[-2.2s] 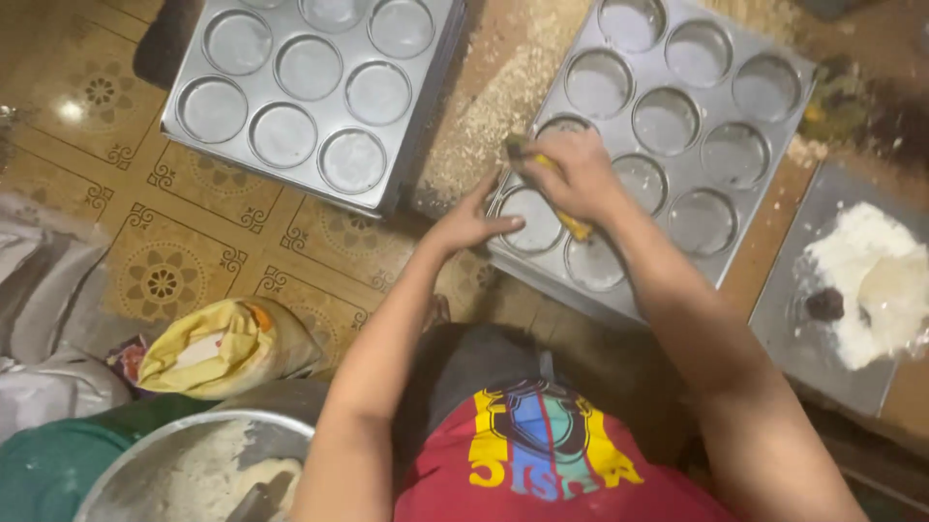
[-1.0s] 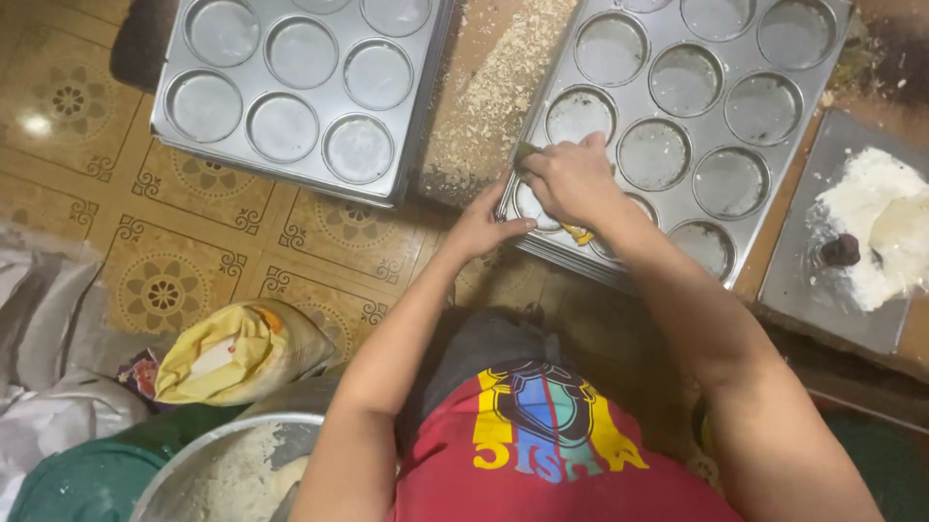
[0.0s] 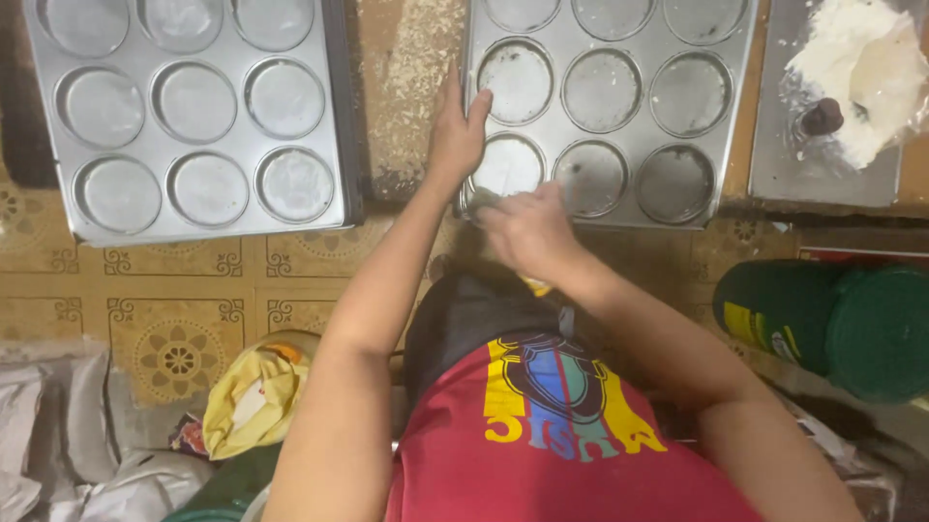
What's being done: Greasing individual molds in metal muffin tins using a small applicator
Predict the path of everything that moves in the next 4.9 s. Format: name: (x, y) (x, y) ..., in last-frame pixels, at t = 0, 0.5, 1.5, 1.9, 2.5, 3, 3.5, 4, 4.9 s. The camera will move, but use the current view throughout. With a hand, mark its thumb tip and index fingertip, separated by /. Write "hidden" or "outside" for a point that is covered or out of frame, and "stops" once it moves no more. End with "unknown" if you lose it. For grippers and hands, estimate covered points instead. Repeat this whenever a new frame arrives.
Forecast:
twelve-cup metal muffin tin: (607, 65) (608, 52) (608, 58) (609, 52) (614, 44) (611, 48) (607, 36) (609, 37) (604, 42)
yellow-handled scraper: (511, 239) (569, 153) (600, 165) (616, 223) (589, 172) (708, 227) (634, 176) (574, 97) (545, 89)
left hand: (482, 90)/(449, 59) (485, 82)/(462, 40) (488, 80)/(464, 35) (488, 81)/(466, 35) (494, 86)/(472, 34) (492, 84)/(472, 35) (492, 81)/(467, 26) (480, 82)/(461, 35) (484, 91)/(462, 51)
right hand: (503, 223)/(492, 217) (573, 141)/(567, 155) (582, 147)/(587, 162) (605, 224)/(609, 224) (571, 149)/(569, 145) (701, 189)/(707, 184) (631, 129)/(638, 119) (561, 65)/(560, 71) (520, 54)/(527, 48)

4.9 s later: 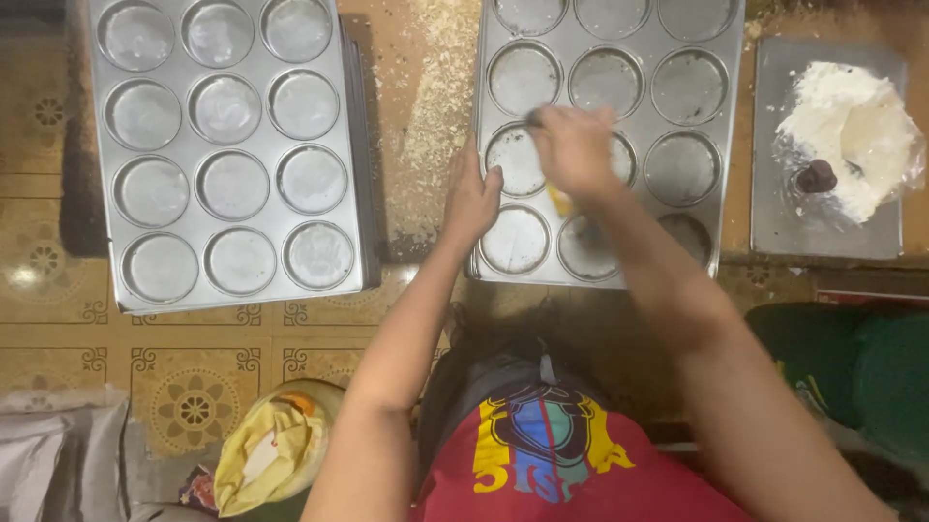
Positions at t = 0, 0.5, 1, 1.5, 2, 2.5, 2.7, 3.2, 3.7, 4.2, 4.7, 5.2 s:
yellow-handled scraper: (552, 167) (526, 159) (571, 211) (592, 158) (644, 162) (691, 147) (587, 153) (575, 96) (526, 69) (566, 2) (511, 2) (516, 31)
left hand: (496, 170)/(475, 135) (497, 169)/(476, 134) (495, 171)/(475, 134) (495, 171)/(475, 133) (512, 143)/(481, 107) (521, 137)/(486, 110) (508, 141)/(480, 109) (497, 144)/(474, 109) stops
right hand: (528, 138)/(534, 132) (502, 142)/(502, 140) (556, 189)/(561, 187) (586, 125)/(585, 118) (629, 138)/(637, 135) (659, 124)/(675, 121) (560, 118)/(566, 107) (554, 68)/(560, 68) (515, 25)/(519, 28) outside outside (499, 0)/(497, 9)

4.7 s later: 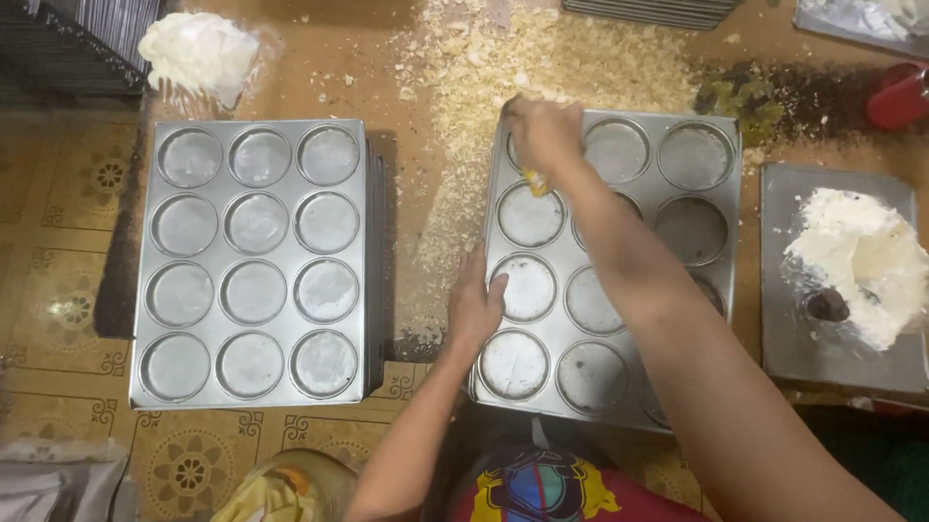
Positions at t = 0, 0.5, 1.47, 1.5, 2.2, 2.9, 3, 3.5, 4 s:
yellow-handled scraper: (525, 149) (532, 168) (679, 163) (678, 165) (704, 192) (702, 199) (698, 196) (760, 197) (737, 293)
right hand: (516, 115)/(509, 123) (515, 143)/(513, 148) (673, 125)/(661, 122) (679, 126)/(668, 126) (675, 169)/(666, 162) (679, 183)/(680, 178) (674, 174)/(673, 171) (724, 164)/(724, 164) (707, 275)/(705, 275)

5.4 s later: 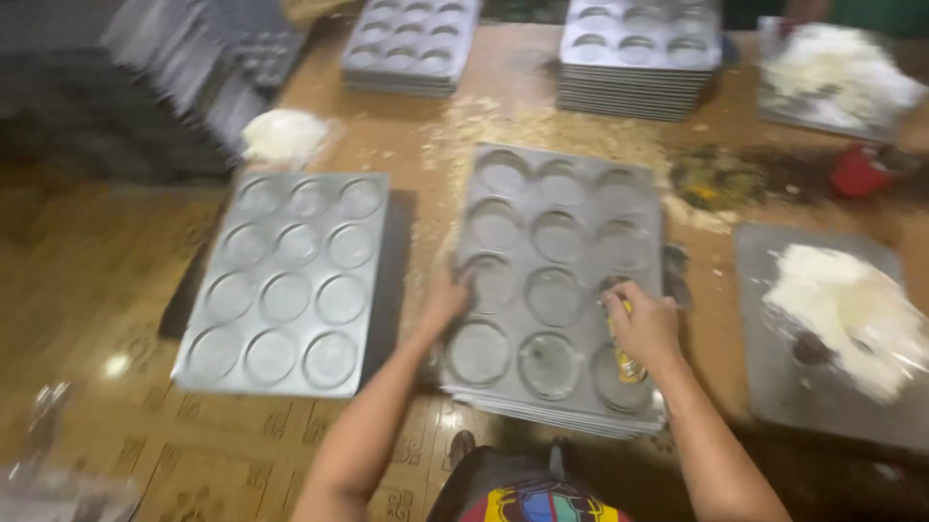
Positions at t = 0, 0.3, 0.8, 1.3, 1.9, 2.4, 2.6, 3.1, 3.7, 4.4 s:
twelve-cup metal muffin tin: (556, 273) (390, 204) (412, 222) (440, 227) (541, 290) (567, 276) (559, 280) (561, 284) stops
yellow-handled scraper: (624, 331) (715, 428) (742, 414) (696, 380) stops
small dark grease applicator: (810, 349) (810, 349) (810, 349) (810, 349) (815, 303) (640, 393) (620, 381) (617, 323) (625, 208) (556, 197)
left hand: (472, 271)/(456, 251) (327, 170)/(321, 159) (392, 204)/(390, 177) (368, 276)/(328, 251) (479, 297)/(454, 275) (491, 343)/(455, 301) (475, 349)/(451, 309) (474, 351)/(450, 312) (479, 345)/(449, 319) (478, 352)/(458, 316)
right hand: (610, 296)/(610, 296) (710, 392)/(709, 390) (745, 379)/(748, 379) (752, 348)/(764, 340) (812, 301)/(813, 290) (645, 402)/(639, 380) (620, 383)/(621, 364) (611, 328)/(611, 309) (621, 218)/(615, 206) (545, 200)/(544, 190)

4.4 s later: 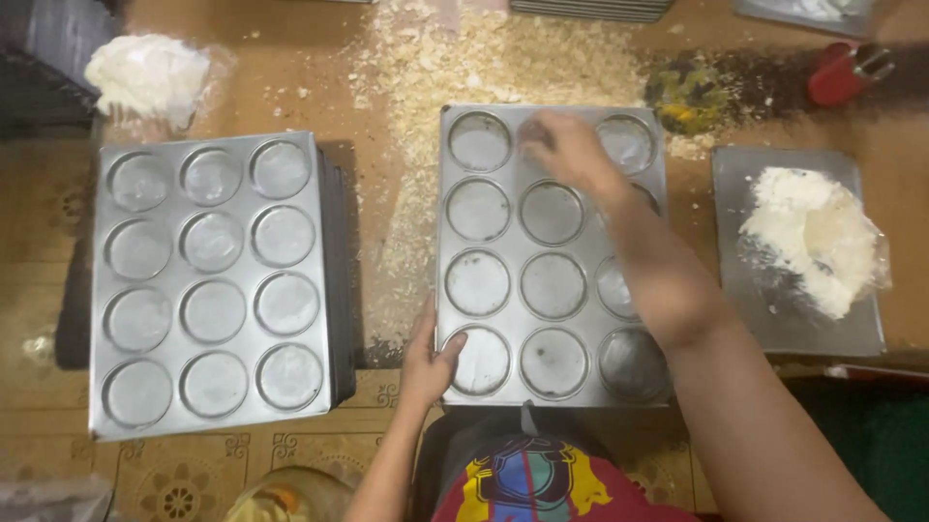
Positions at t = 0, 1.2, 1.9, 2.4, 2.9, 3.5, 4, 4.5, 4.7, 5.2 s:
twelve-cup metal muffin tin: (553, 249) (541, 250) (555, 251) (549, 250) (521, 251) (541, 245) (552, 244) (551, 241) (549, 245) (538, 251)
small dark grease applicator: (534, 138) (723, 148) (491, 204) (555, 219) (777, 202) (714, 213) (552, 273) (467, 386) (552, 351) (525, 288)
left hand: (461, 336)/(433, 296) (458, 320)/(435, 298) (459, 342)/(432, 297) (468, 338)/(436, 305) (465, 336)/(434, 302) (480, 329)/(454, 304) (439, 340)/(432, 311) (435, 336)/(420, 305) (446, 344)/(428, 311) (447, 340)/(432, 321)
right hand: (524, 146)/(521, 133) (729, 143)/(728, 131) (474, 214)/(472, 200) (554, 233)/(554, 218) (787, 196)/(788, 188) (728, 214)/(729, 206) (542, 288)/(548, 263) (472, 407)/(460, 387) (558, 370)/(552, 348) (524, 308)/(517, 281)

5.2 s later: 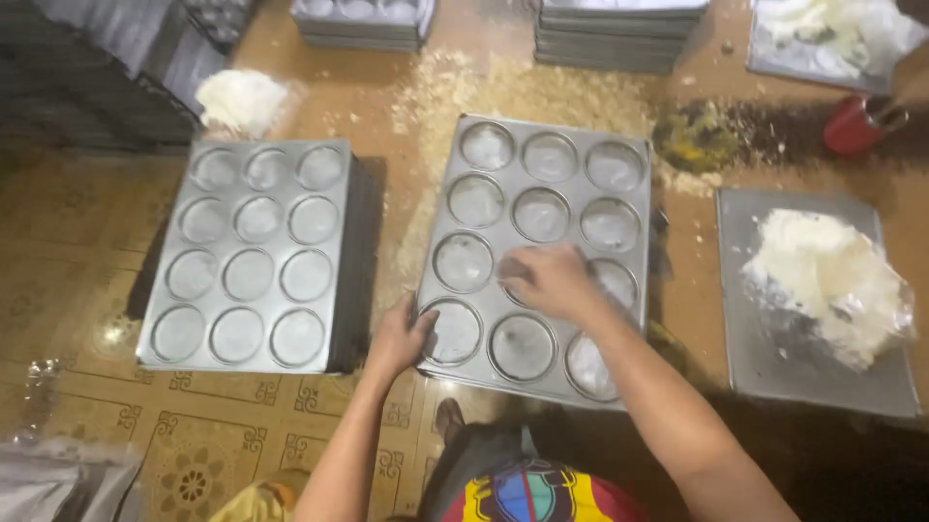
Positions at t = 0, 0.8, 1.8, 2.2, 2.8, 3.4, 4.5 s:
twelve-cup metal muffin tin: (537, 249) (262, 251) (241, 244) stops
yellow-handled scraper: (665, 345) (665, 345) (665, 345) (665, 345) (665, 345) (693, 306) (463, 310)
small dark grease applicator: (514, 271) (590, 290) (767, 297) stops
left hand: (438, 312)/(429, 297) (158, 319)/(154, 304) (429, 292)/(409, 261) (450, 281)/(431, 249) (408, 312)/(387, 282) (465, 307)/(438, 274) (446, 326)/(420, 289)
right hand: (505, 281)/(502, 258) (568, 299)/(576, 280) (764, 288)/(784, 282) (758, 364)/(771, 387) (731, 370)/(781, 379) (692, 312)/(700, 286) (455, 308)/(468, 302)

